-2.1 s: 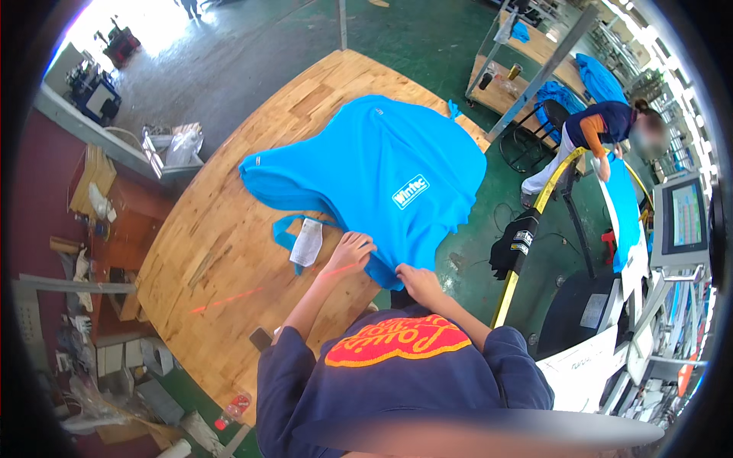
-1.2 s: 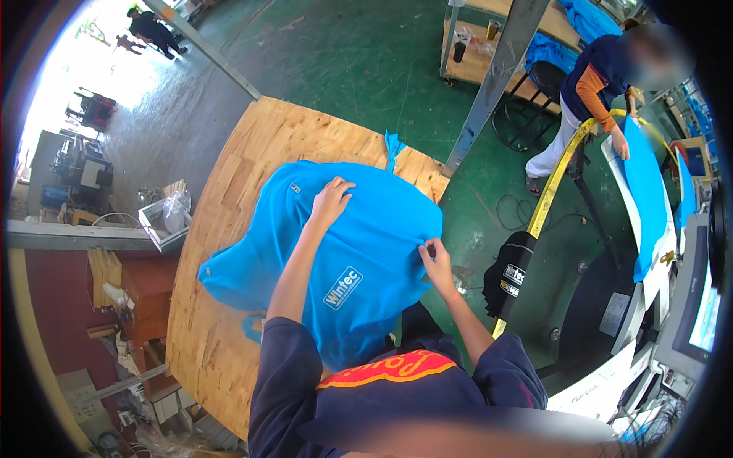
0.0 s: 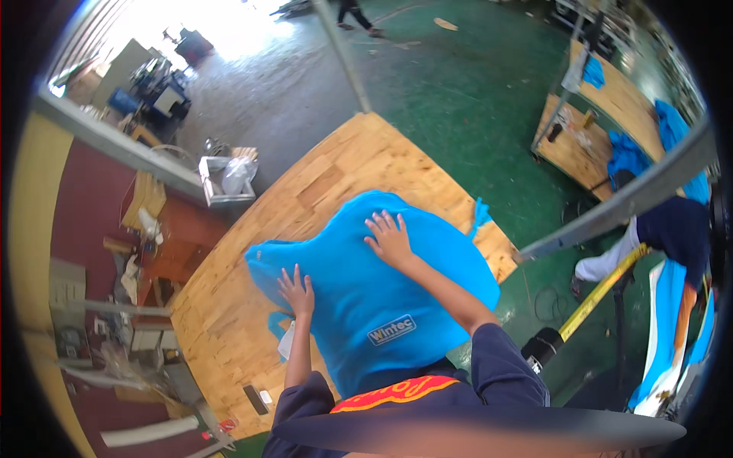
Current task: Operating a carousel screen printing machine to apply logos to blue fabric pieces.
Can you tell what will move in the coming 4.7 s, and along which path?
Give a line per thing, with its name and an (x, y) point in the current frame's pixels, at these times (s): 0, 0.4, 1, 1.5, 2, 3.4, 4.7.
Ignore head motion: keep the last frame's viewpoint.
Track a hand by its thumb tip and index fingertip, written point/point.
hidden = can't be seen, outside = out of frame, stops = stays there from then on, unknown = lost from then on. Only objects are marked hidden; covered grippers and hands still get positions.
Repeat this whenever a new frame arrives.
left hand: (306, 276)/(296, 266) (269, 269)/(258, 260) (278, 258)/(270, 245) (381, 399)/(390, 389) (395, 379)/(404, 372) (311, 283)/(299, 271) (386, 397)/(399, 388)
right hand: (369, 241)/(369, 225) (358, 206)/(359, 185) (386, 414)/(375, 410) (419, 396)/(429, 383) (461, 319)/(472, 306) (379, 221)/(379, 204) (428, 379)/(440, 371)

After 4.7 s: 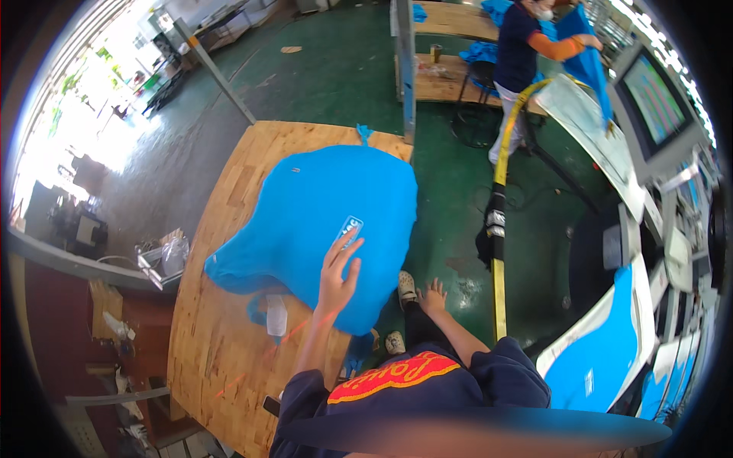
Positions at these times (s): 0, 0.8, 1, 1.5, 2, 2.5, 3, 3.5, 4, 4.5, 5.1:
blue Wintec fabric piece: (596, 361) (596, 361) (596, 361) (596, 361) (599, 359) (584, 386) (526, 370) (316, 281) (296, 230) (294, 227) (294, 235)
right hand: (416, 292)/(420, 280) (529, 388)/(528, 381) (560, 384)/(560, 378) (564, 386)/(577, 379) (564, 386)/(576, 379) (603, 395)/(611, 390) (640, 285)/(645, 283) (391, 132)/(389, 126) (299, 185)/(299, 178) (299, 191)/(299, 185) (279, 179)/(278, 174)

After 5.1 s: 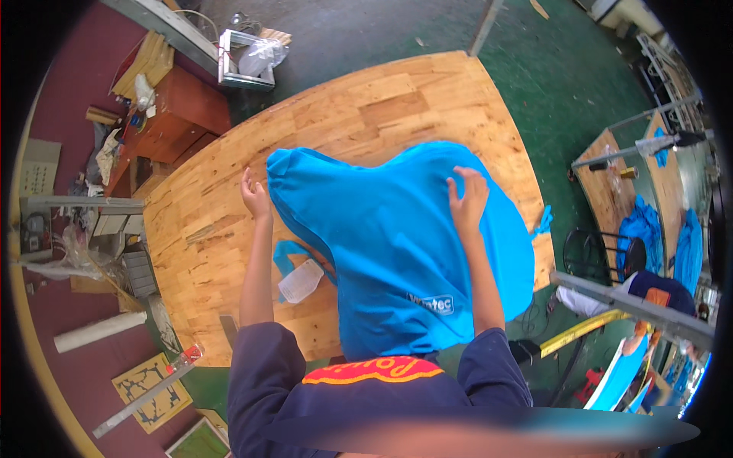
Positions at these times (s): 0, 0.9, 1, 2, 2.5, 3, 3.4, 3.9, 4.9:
blue Wintec fabric piece: (407, 246) (417, 257) (416, 253) (431, 251) (439, 254) (438, 254) (435, 252) (440, 262) (439, 245)
left hand: (258, 184)/(248, 168) (309, 176)/(311, 161) (293, 161)/(292, 147) (432, 192)/(441, 187) (467, 177)/(474, 170) (465, 160)/(461, 154) (469, 150)/(467, 146) (500, 259)/(515, 254) (360, 239)/(369, 219)
right hand: (457, 176)/(464, 173) (381, 351)/(384, 349) (364, 352)/(366, 350) (509, 301)/(512, 304) (512, 299)/(513, 303) (522, 290)/(525, 292) (526, 283)/(527, 286) (508, 311)/(504, 315) (488, 329)/(490, 328)

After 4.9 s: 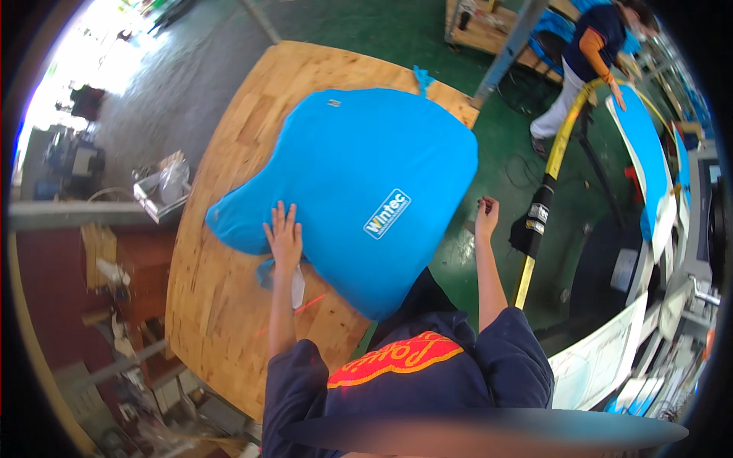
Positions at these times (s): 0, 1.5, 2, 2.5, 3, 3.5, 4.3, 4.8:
blue Wintec fabric piece: hidden hidden (575, 382) (575, 382) (575, 382) (578, 374) (557, 400) (542, 419)
left hand: (303, 225)/(296, 207) (415, 306)/(422, 284) outside unknown
right hand: (480, 200)/(481, 199) (467, 202)/(479, 189) (432, 339)/(432, 326) (520, 377)/(520, 366) (549, 380)/(562, 378) (547, 382)/(557, 379) (566, 427)/(570, 426) (640, 399)/(648, 398)

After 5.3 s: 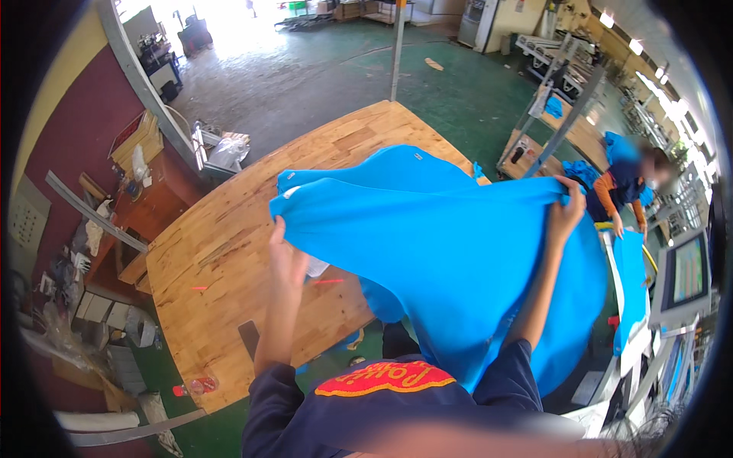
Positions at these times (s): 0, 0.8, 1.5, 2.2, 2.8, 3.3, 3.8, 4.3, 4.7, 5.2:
blue Wintec fabric piece: (458, 258) (394, 224) (389, 227) (403, 226) (405, 223) (407, 224) (415, 222) (419, 218) (421, 216) (411, 221)
left hand: (278, 213)/(297, 202) (281, 196)/(281, 195) (264, 202)/(262, 204) (292, 189)/(286, 192) (271, 182)/(267, 182) (390, 157)/(394, 156) (423, 170)/(425, 167) (419, 162)/(419, 161) (412, 159)/(414, 156) (391, 158)/(388, 157)
right hand: (557, 194)/(558, 178) (427, 167)/(423, 163) (410, 155)/(412, 155) (393, 287)/(399, 279) (382, 302)/(384, 296) (455, 265)/(463, 268) (483, 246)/(487, 246) (493, 235)/(495, 235) (499, 231)/(501, 229) (425, 164)/(426, 161)

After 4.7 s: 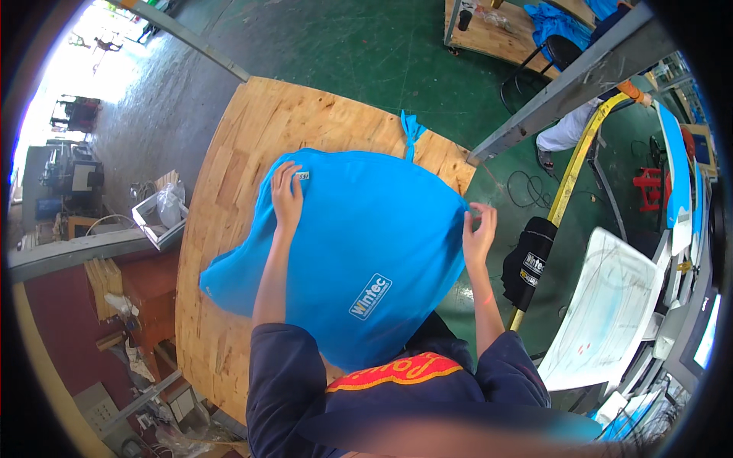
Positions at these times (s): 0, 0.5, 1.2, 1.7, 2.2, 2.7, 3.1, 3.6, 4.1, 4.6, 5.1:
left hand: (297, 176)/(298, 169) (277, 179)/(274, 178) (312, 200)/(307, 181) (366, 233)/(366, 205) (380, 372)/(383, 361) (361, 385)/(360, 379) (351, 346)/(350, 345) (358, 362)/(355, 362) (372, 365)/(364, 365) (537, 385)/(539, 381) (613, 317)/(603, 308)
right hand: (469, 213)/(472, 210) (319, 169)/(318, 162) (365, 216)/(363, 194) (451, 258)/(460, 245) (402, 327)/(410, 316) (399, 375)/(398, 365) (455, 409)/(453, 403) (465, 417)/(464, 412) (463, 415)/(462, 410) (532, 428)/(541, 425) (524, 426)/(535, 426)

